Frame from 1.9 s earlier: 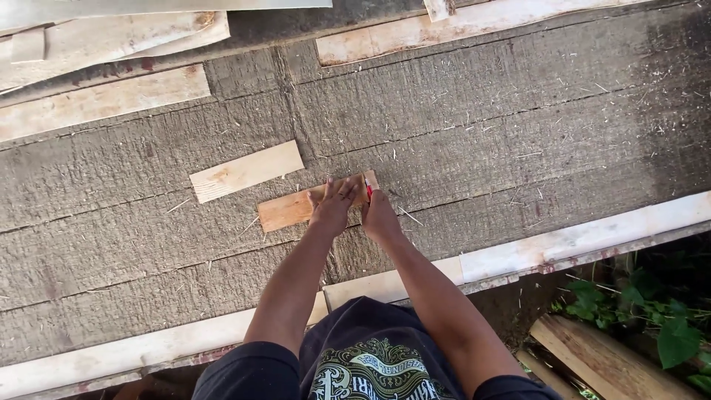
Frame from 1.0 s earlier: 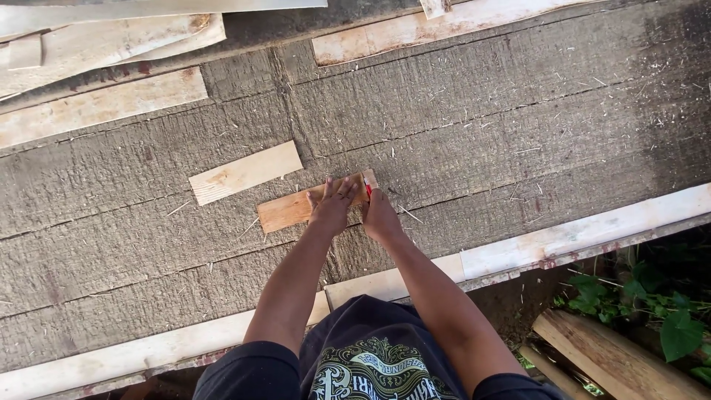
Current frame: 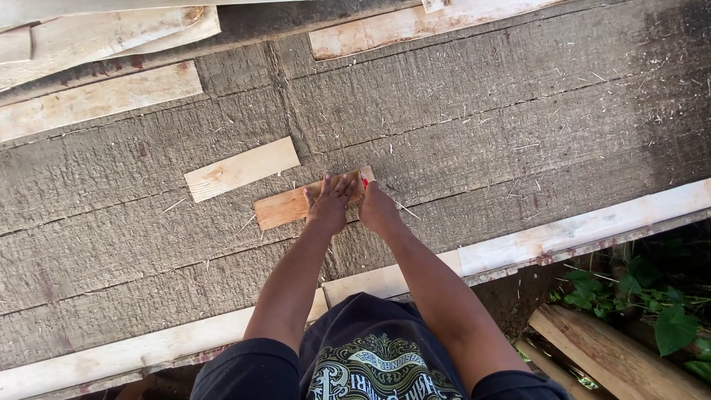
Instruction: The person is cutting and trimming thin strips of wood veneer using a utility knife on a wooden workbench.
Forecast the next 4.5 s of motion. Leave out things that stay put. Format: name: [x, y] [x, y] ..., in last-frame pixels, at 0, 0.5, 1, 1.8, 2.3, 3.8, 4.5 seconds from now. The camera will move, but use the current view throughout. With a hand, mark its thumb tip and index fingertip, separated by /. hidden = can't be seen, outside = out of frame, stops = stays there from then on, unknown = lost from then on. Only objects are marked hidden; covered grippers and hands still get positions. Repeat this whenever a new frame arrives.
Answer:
red utility knife: [364, 184] [366, 194] [374, 218] [364, 185] stops
right hand: [359, 196]/[367, 197] [364, 206]/[371, 205] [370, 230]/[377, 229] [360, 193]/[369, 191] [360, 199]/[367, 197] [358, 192]/[365, 190] [360, 192]/[369, 190]

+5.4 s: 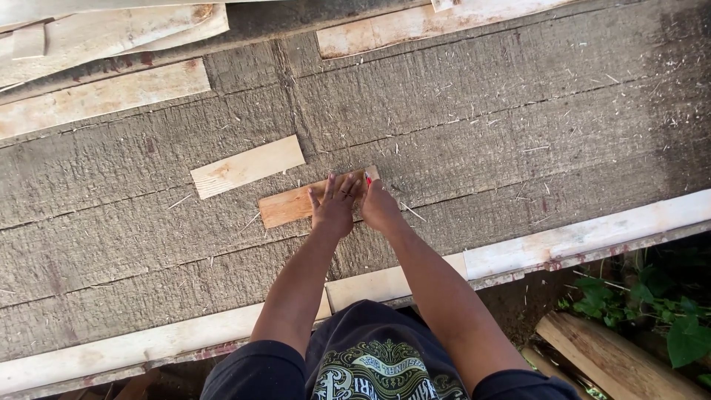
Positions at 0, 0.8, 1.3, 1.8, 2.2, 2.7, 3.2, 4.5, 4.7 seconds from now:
red utility knife: [369, 182] [372, 198] [378, 220] [385, 216] [375, 204] [363, 187] [360, 182] [369, 206] [372, 214]
orange-brown veneer strip: [317, 198] [317, 199] [317, 199] [317, 197] [310, 205] [303, 198] [301, 197] stops
left hand: [348, 212]/[358, 183] [350, 211]/[357, 184] [349, 210]/[356, 185] [350, 201]/[356, 181] [334, 185]/[335, 177] [336, 179]/[332, 176] stops
right hand: [359, 196]/[367, 197] [370, 211]/[378, 205] [374, 234]/[382, 227] [379, 230]/[384, 230] [366, 213]/[376, 216] [359, 196]/[365, 198] [352, 192]/[362, 192] [365, 221]/[373, 218] [367, 226]/[375, 224]

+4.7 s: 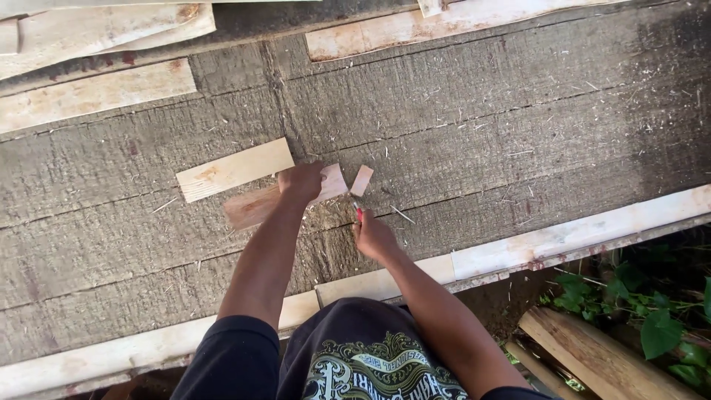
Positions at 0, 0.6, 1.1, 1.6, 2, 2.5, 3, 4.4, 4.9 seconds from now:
red utility knife: [359, 213] [346, 203] [334, 203] [318, 204] [326, 150] [323, 64] [319, 73] [312, 72] [311, 71]
orange-brown veneer strip: [283, 197] [258, 199] [255, 215] [246, 215] [239, 150] [245, 65] [241, 56] [245, 51] [247, 52]
left hand: [317, 177]/[320, 171] [308, 185]/[313, 177] [204, 227]/[185, 223] [189, 224]/[201, 229] [150, 151]/[174, 156] [158, 67]/[184, 71] [212, 87]/[198, 65] [242, 90]/[222, 57] [213, 101]/[176, 88]
right hand: [354, 226]/[362, 223] [335, 180]/[342, 188] [315, 197]/[328, 194] [302, 200]/[316, 199] [310, 144]/[322, 145] [306, 60]/[319, 60] [300, 67]/[313, 63] [293, 70]/[306, 63] [292, 72]/[306, 62]

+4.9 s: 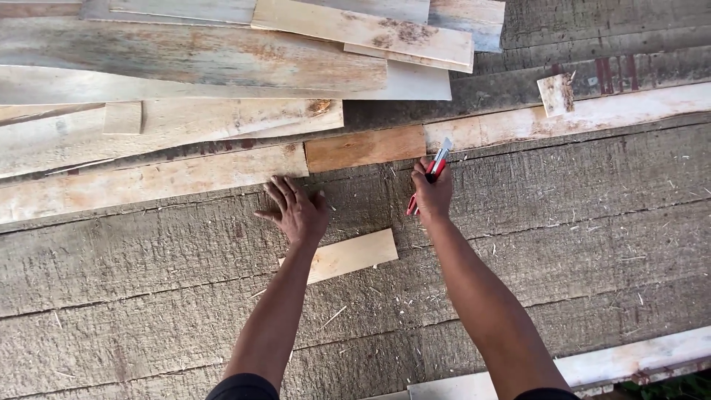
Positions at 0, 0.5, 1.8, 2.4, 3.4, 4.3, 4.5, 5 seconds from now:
red utility knife: [432, 173] [432, 171] [486, 285] [424, 310] [403, 160] [419, 60] [423, 83] [431, 145]
short pale veneer strip: [347, 256] [347, 256] [338, 259] [333, 292] [322, 205] [356, 169] [350, 182] [334, 197]
small veneer offcut: hidden hidden [470, 281] [406, 302] [383, 141] outside stops
long pale veneer strip with brown stains: [362, 33] [362, 33] [362, 33] [362, 33] [362, 33] [367, 13] [371, 10] [411, 10]
left hand: [322, 192]/[285, 175] [387, 187]/[386, 150] [369, 289]/[356, 242] [328, 313]/[328, 301] [305, 209]/[310, 211] [342, 166]/[342, 173] [335, 180]/[336, 188] [320, 200]/[318, 207]
right hand: [411, 172]/[427, 163] [412, 172]/[424, 163] [457, 287]/[481, 281] [413, 315]/[421, 307] [376, 156]/[392, 152] [421, 71]/[424, 62] [407, 101]/[429, 71] [410, 140]/[421, 136]

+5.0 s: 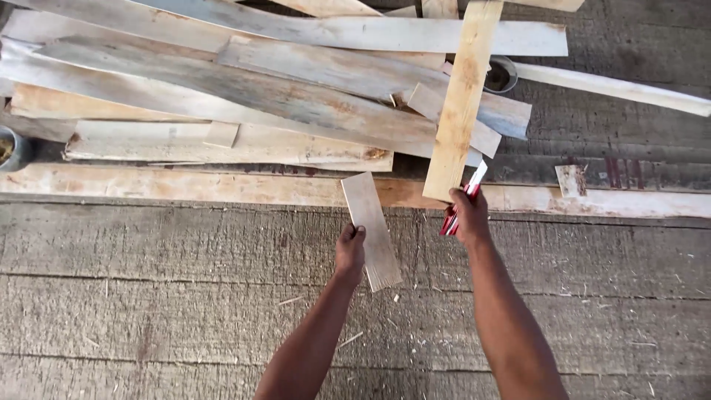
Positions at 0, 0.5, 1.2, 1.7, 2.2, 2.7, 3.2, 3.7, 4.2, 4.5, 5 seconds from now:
red utility knife: [464, 199] [419, 313] [399, 338] [375, 348] [367, 365] [334, 384] [224, 379] [223, 366] [201, 358] [198, 344] [148, 360]
short pale veneer strip: [371, 231] [317, 299] [279, 357] [275, 371] [273, 371] [244, 371] [129, 379] [95, 387] [106, 371] [109, 361] [79, 365]
long pale veneer strip with brown stains: [463, 98] [343, 236] [313, 298] [311, 302] [291, 337] [260, 351] [152, 349] [128, 344] [110, 336] [115, 326] [46, 323]
left hand: [363, 228]/[360, 234] [310, 305]/[311, 299] [277, 367]/[280, 362] [279, 386]/[277, 381] [279, 384]/[282, 378] [249, 383]/[256, 380] [138, 391]/[152, 394] [101, 399]/outside [88, 395]/[125, 383] [88, 371]/[119, 365] [12, 369]/[10, 346]
right hand: [448, 191]/[457, 190] [402, 308]/[406, 303] [379, 351]/[394, 324] [367, 367]/[379, 329] [367, 384]/[369, 347] outside/[335, 364] [220, 399]/[227, 357] [207, 383]/[227, 358] [189, 378]/[202, 349] [183, 355]/[201, 333] [126, 361]/[160, 350]

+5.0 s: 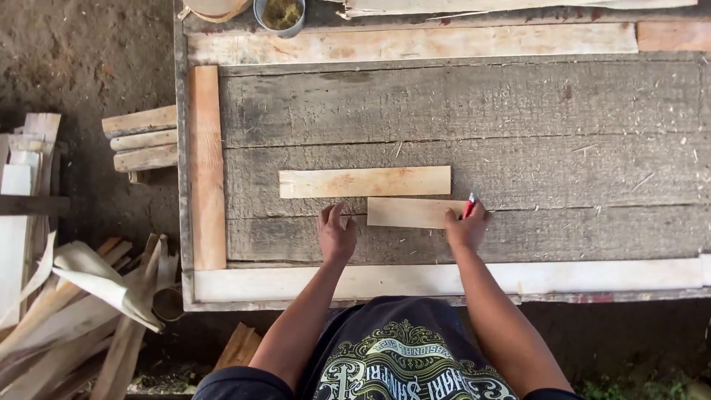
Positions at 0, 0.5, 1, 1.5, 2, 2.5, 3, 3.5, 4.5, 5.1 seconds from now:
red utility knife: [468, 208] [432, 214] [409, 220] [379, 226] [344, 245] [344, 251] [338, 251] [401, 235] [442, 205] [467, 247]
short pale veneer strip: [418, 212] [380, 226] [360, 234] [329, 240] [292, 258] [280, 257] stops
long pale veneer strip with brown stains: [364, 182] [364, 182] [364, 182] [364, 182] [364, 182] [364, 182] [364, 182] [364, 182] [353, 190] [379, 226]
left hand: [352, 223]/[342, 204] [351, 232]/[336, 205] [345, 250]/[346, 220] [318, 257]/[316, 226] [289, 268]/[292, 241] [281, 268]/[281, 241] [278, 267]/[277, 240] [295, 234]/[290, 200] [302, 207]/[311, 180] [324, 242]/[335, 214]
right hand: [447, 211]/[474, 200] [409, 223]/[433, 216] [385, 233]/[415, 226] [362, 241]/[385, 229] [328, 256]/[350, 246] [334, 259]/[343, 254] [327, 259]/[337, 254] [383, 228]/[399, 226] [420, 202]/[444, 199] [448, 241]/[470, 242]

